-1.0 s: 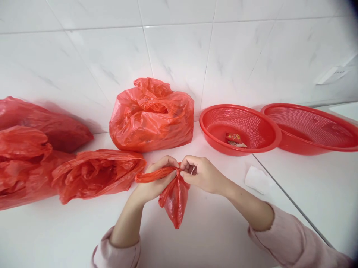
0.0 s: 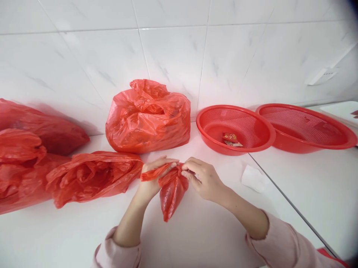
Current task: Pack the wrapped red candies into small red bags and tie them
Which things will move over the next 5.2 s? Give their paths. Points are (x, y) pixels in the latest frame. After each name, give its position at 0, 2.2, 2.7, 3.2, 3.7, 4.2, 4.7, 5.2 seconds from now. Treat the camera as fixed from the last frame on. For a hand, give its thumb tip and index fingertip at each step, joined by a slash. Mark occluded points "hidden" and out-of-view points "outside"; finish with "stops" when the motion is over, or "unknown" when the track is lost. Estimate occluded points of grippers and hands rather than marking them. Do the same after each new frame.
open red bag stuffed with spare bags: (94, 177) (94, 177) (108, 173) (98, 177) (50, 175) (90, 169) (87, 184) (87, 184)
small red plastic bag: hidden hidden hidden hidden (59, 226) (91, 205) (170, 167) hidden
crumpled empty red plastic bag: hidden hidden hidden hidden hidden hidden (129, 213) (116, 244)
right hand: (185, 171)/(184, 177) (187, 196)/(189, 196) (188, 194)/(186, 184) (179, 199)/(175, 196) (116, 206)/(110, 193) (117, 183)/(118, 168) (188, 160)/(186, 167) unknown

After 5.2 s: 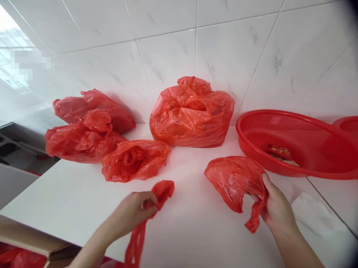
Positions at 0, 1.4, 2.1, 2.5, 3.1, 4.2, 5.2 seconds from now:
small red plastic bag: hidden (228, 179) (242, 182) (211, 184) (228, 198) (243, 227) (221, 204)
crumpled empty red plastic bag: (148, 212) (145, 169) stops
square red and gold candy packet: (279, 152) (279, 152) (279, 152) (279, 152) (279, 152) (282, 149) (229, 195)
left hand: (152, 201)/(154, 205) (192, 174)/(194, 171) (217, 185)/(213, 185) (170, 165)/(167, 170) (198, 190)/(203, 192) (201, 193)/(208, 181) (197, 193)/(204, 176)

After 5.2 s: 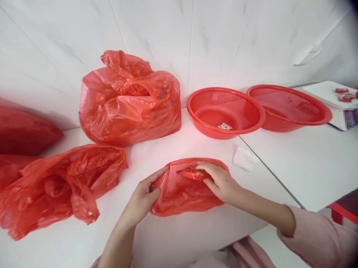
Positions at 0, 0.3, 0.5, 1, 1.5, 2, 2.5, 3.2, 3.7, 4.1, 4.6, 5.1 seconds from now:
small red plastic bag: (187, 188) (184, 186) (194, 186) (194, 187) (197, 186) stops
beige candy packet: (225, 127) (225, 127) (225, 127) (223, 126) (213, 130) (192, 152) (180, 141) (165, 146) (181, 143) (183, 147) (164, 145) (186, 146)
white tissue: (245, 159) (245, 159) (245, 159) (245, 159) (245, 159) (244, 154) (242, 149) (176, 133) (206, 119) (185, 135) (173, 150) (207, 132)
left hand: (164, 188)/(167, 167) (162, 189)/(166, 167) (165, 187)/(167, 166) (164, 182)/(165, 164) (164, 175)/(162, 162) (185, 149)/(181, 158) (173, 139)/(166, 148) (167, 143)/(165, 152) (173, 145)/(168, 155) (178, 149)/(174, 159) (169, 144)/(167, 149) (175, 144)/(172, 152)
right hand: (205, 178)/(195, 174) (219, 181)/(195, 174) (229, 146)/(216, 140) (223, 131)/(220, 127) (217, 120)/(209, 109) (213, 138)/(201, 137) (242, 151)/(249, 159) (174, 139)/(169, 118) (208, 113)/(203, 115) (188, 125)/(181, 126) (176, 140)/(168, 135) (192, 119)/(178, 129)

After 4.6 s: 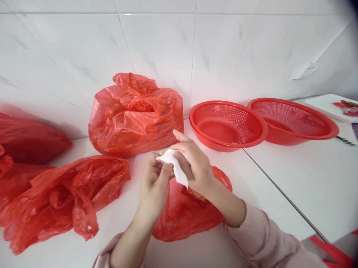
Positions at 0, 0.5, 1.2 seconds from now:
beige candy packet: (167, 160) (187, 162) (179, 171)
white tissue: (175, 165) (208, 149) (244, 177)
left hand: (171, 159)/(169, 164) (177, 159)/(173, 167) (165, 163)/(159, 170)
right hand: (178, 155)/(171, 150) (194, 137)/(179, 145) (246, 167)/(244, 163)

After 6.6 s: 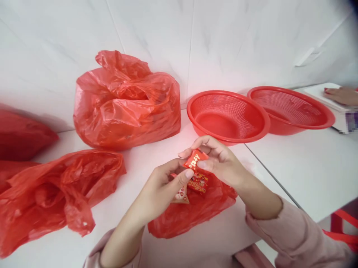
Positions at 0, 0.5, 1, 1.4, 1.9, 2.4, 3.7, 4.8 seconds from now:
orange-red candy with lettering: (195, 161) (188, 161) (190, 162) (192, 164) (191, 166) (180, 154) (196, 172) (187, 168)
dark red wrapped candy: hidden hidden hidden (207, 136) (209, 154) (198, 182) (192, 183) (192, 183)
left hand: (192, 170)/(196, 171) (186, 169)/(181, 180) (181, 169)/(181, 169) (174, 167)/(180, 173) (171, 169)/(180, 173) (174, 163)/(169, 161) (191, 168)/(187, 171) (199, 177)/(190, 167)
right hand: (196, 164)/(194, 152) (216, 134)/(209, 129) (216, 134)/(215, 133) (206, 142)/(206, 136) (206, 161)/(209, 152) (198, 189)/(201, 181) (209, 164)/(199, 160) (198, 159)/(201, 170)

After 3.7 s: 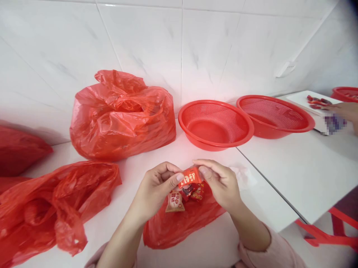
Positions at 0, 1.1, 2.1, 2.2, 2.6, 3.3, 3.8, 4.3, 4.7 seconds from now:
orange-red candy with lettering: (190, 178) (182, 175) (185, 172) (185, 172) (203, 169) (299, 153) (207, 193) (198, 185) (192, 187)
left hand: (184, 175)/(181, 177) (193, 182)/(184, 173) (189, 177)/(184, 171) (189, 176)/(185, 173) (165, 166)/(165, 159) (160, 164)/(156, 160) (137, 162)/(143, 153) (142, 167)/(144, 157) (148, 190)/(149, 183)
right hand: (202, 169)/(193, 166) (192, 165)/(195, 176) (193, 168)/(196, 178) (194, 169)/(195, 179) (211, 167)/(212, 175) (299, 150)/(304, 156) (214, 179)/(220, 198) (207, 179)/(212, 193) (200, 180)/(205, 195)

